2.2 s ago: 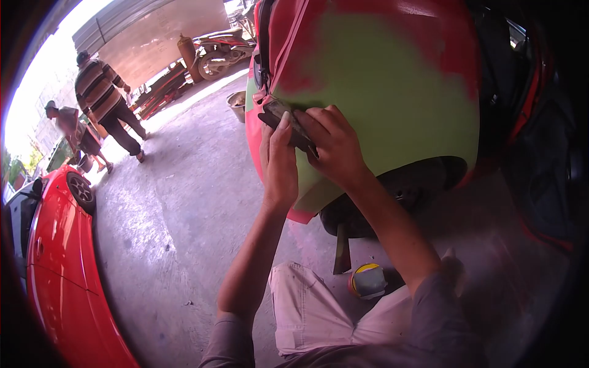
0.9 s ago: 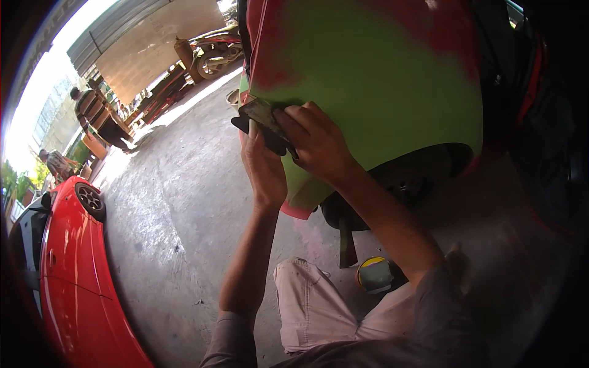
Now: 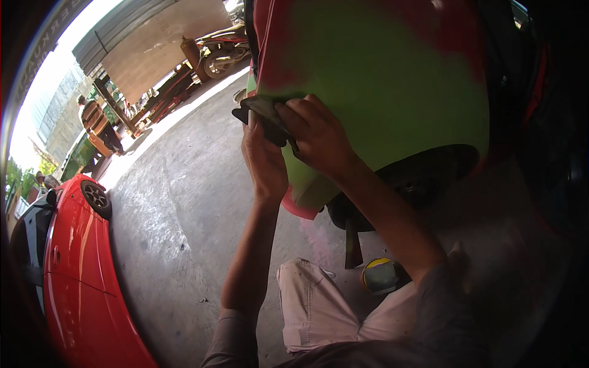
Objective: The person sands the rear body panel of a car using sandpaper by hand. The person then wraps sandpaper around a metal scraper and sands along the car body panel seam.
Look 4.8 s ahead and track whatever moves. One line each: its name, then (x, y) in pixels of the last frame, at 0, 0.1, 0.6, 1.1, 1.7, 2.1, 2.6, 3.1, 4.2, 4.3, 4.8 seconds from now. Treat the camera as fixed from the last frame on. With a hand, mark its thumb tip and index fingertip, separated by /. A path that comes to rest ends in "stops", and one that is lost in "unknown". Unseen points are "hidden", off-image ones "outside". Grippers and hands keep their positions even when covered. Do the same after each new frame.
metal scrapers with sandpaper: (267, 117) (268, 119) (266, 117) (262, 115) (262, 114) (268, 118) (262, 121) (298, 144) (326, 170) (346, 191) (291, 131)
left hand: (252, 124)/(269, 103) (250, 125)/(269, 103) (251, 124)/(265, 96) (256, 125)/(257, 95) (254, 117)/(266, 98) (260, 124)/(272, 111) (253, 129)/(261, 100) (288, 149)/(292, 127) (334, 190)/(330, 163) (350, 214)/(337, 175) (308, 171)/(273, 143)
right hand: (290, 131)/(282, 109) (291, 132)/(284, 110) (290, 130)/(284, 109) (286, 130)/(280, 109) (287, 131)/(283, 107) (290, 134)/(287, 111) (284, 136)/(286, 120) (316, 160)/(314, 137) (337, 186)/(339, 164) (349, 204)/(355, 183) (297, 144)/(291, 128)

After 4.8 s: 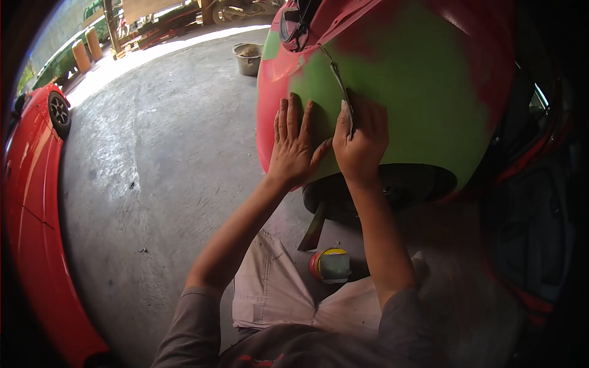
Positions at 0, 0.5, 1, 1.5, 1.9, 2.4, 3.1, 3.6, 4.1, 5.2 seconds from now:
metal scrapers with sandpaper: (344, 97) (354, 98) (364, 141) (378, 180) (353, 91) (364, 112) (377, 196) (346, 76) (356, 90) (377, 201)
right hand: (343, 111)/(348, 93) (347, 107)/(350, 106) (355, 142)/(360, 137) (362, 177)/(373, 168) (342, 101)/(348, 97) (350, 122)/(355, 115) (362, 194)/(373, 185) (338, 91)/(343, 88) (344, 102)/(348, 99) (367, 200)/(370, 196)

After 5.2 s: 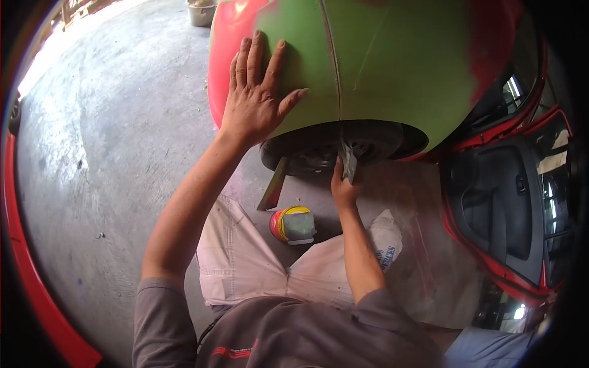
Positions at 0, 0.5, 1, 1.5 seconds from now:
metal scrapers with sandpaper: (348, 158) (390, 188) (388, 184) (363, 180)
left hand: (304, 92)/(278, 40) (359, 60)/outside (336, 134)/(354, 90) (303, 197)/(316, 164)
right hand: (336, 157)/(340, 153) (374, 187)/(390, 183) (370, 187)/(391, 181) (352, 188)/(361, 177)

